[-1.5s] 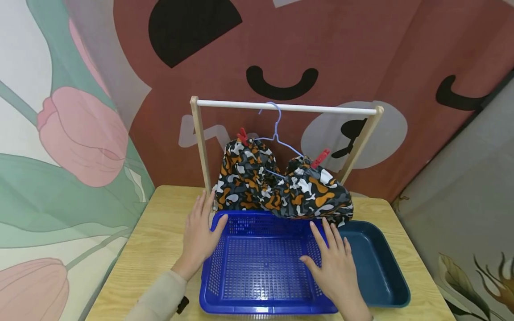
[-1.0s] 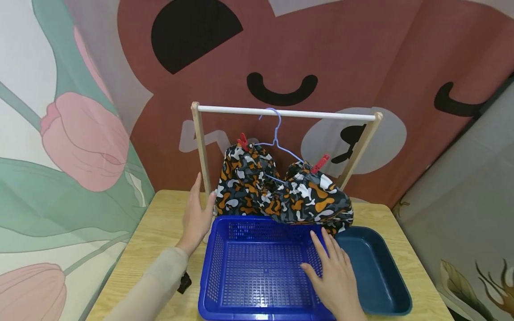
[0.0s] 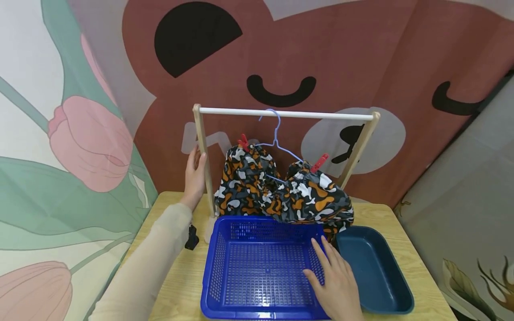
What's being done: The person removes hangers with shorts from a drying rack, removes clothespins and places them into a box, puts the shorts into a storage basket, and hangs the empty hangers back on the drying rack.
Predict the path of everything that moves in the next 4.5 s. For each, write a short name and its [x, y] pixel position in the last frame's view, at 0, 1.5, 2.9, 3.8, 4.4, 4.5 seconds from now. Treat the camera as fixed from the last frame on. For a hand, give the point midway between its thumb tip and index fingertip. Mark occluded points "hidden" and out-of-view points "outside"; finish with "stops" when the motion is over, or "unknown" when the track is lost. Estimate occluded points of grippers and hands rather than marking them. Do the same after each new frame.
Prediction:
camouflage shorts: [282, 194] [282, 194] [275, 191] [284, 191] [287, 208] [287, 207]
light purple hanger: [275, 146] [275, 146] [273, 146] [293, 139] [297, 168] [298, 169]
red clothespin: [320, 162] [320, 162] [320, 162] [350, 160] [356, 188] [356, 189]
red clothespin: [243, 142] [243, 142] [240, 143] [249, 134] [248, 161] [249, 162]
left hand: [202, 149] [207, 150] [207, 150] [206, 150] [207, 149] [211, 140]
right hand: [309, 254] [334, 197] [333, 181] [359, 180] [364, 205] [364, 207]

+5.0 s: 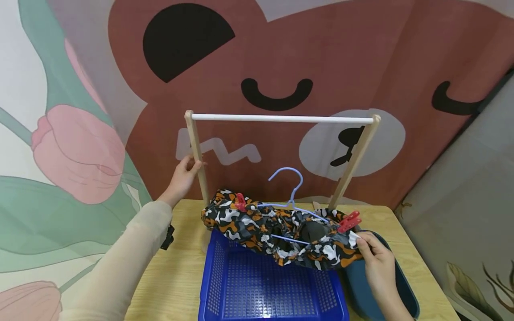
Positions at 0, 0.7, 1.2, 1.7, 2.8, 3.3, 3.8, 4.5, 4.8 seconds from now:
light purple hanger: [291, 206] [290, 213] [289, 213] [289, 213] [286, 215] [283, 208] [279, 202] stops
red clothespin: [349, 222] [348, 227] [347, 226] [347, 226] [343, 225] [341, 212] [335, 204] stops
red clothespin: [240, 202] [238, 209] [238, 210] [238, 210] [236, 216] [233, 217] [230, 212] stops
left hand: [203, 158] [191, 170] [198, 188] [218, 202] [227, 232] [223, 235] [224, 227] stops
right hand: [358, 237] [357, 238] [356, 237] [356, 238] [354, 236] [354, 223] [349, 215] [341, 194] [334, 196]

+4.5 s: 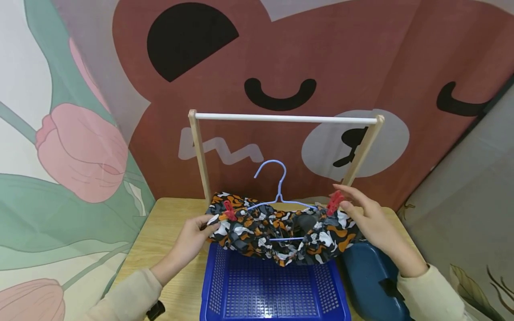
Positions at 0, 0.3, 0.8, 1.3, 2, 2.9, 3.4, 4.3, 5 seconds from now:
red clothespin: [335, 203] [335, 201] [336, 203] [336, 207] [353, 208] [376, 227] [383, 247] [375, 286] [373, 288]
right hand: [340, 193] [333, 196] [339, 205] [341, 209] [354, 208] [377, 223] [381, 244] [370, 286] [370, 292]

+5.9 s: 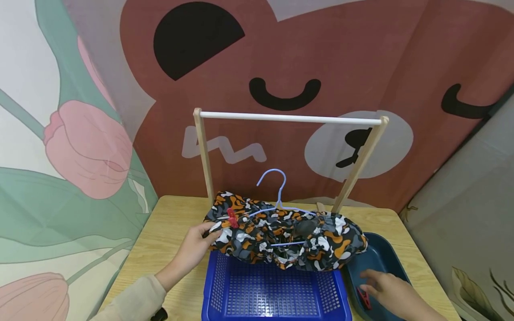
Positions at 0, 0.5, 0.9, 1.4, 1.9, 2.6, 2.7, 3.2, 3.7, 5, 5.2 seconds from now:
right hand: [361, 287] [346, 282] [328, 278] [297, 275] [266, 258] [250, 217] [247, 214] [237, 209] [235, 220] [234, 226] [232, 224]

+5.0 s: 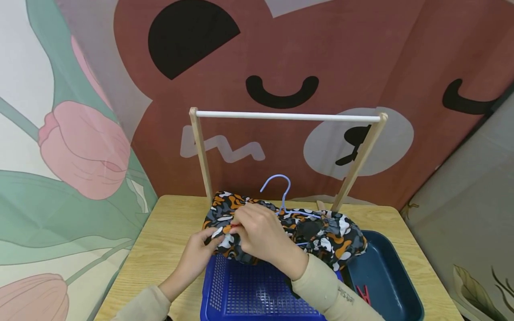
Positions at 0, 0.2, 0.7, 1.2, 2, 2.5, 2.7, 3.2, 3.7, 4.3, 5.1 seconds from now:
red clothespin: [234, 226] [232, 225] [232, 224] [231, 224] [246, 220] [264, 228] [273, 231] [305, 237] [340, 252] [367, 268] [383, 293]
right hand: [233, 227] [231, 225] [230, 228] [233, 225] [247, 221] [261, 226] [272, 230] [306, 237] [342, 254] [366, 272] [383, 302]

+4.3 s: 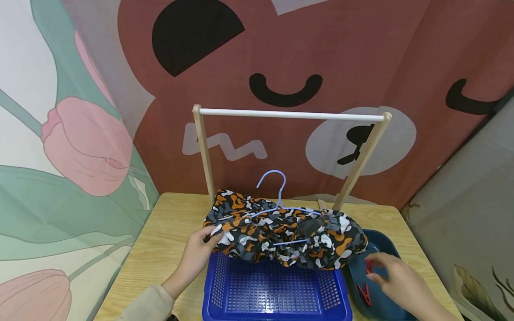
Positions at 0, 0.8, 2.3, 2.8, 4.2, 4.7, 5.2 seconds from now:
light purple hanger: [279, 208] [280, 207] [278, 208] [278, 208] [276, 208] [269, 205] [257, 208]
red clothespin: [369, 267] [384, 291] [380, 301] [380, 301] hidden hidden hidden
left hand: [225, 235] [226, 235] [224, 236] [224, 235] [224, 235] [221, 226] [229, 223]
right hand: [368, 271] [383, 301] [381, 263] [366, 241] [334, 217] [328, 214] [321, 216]

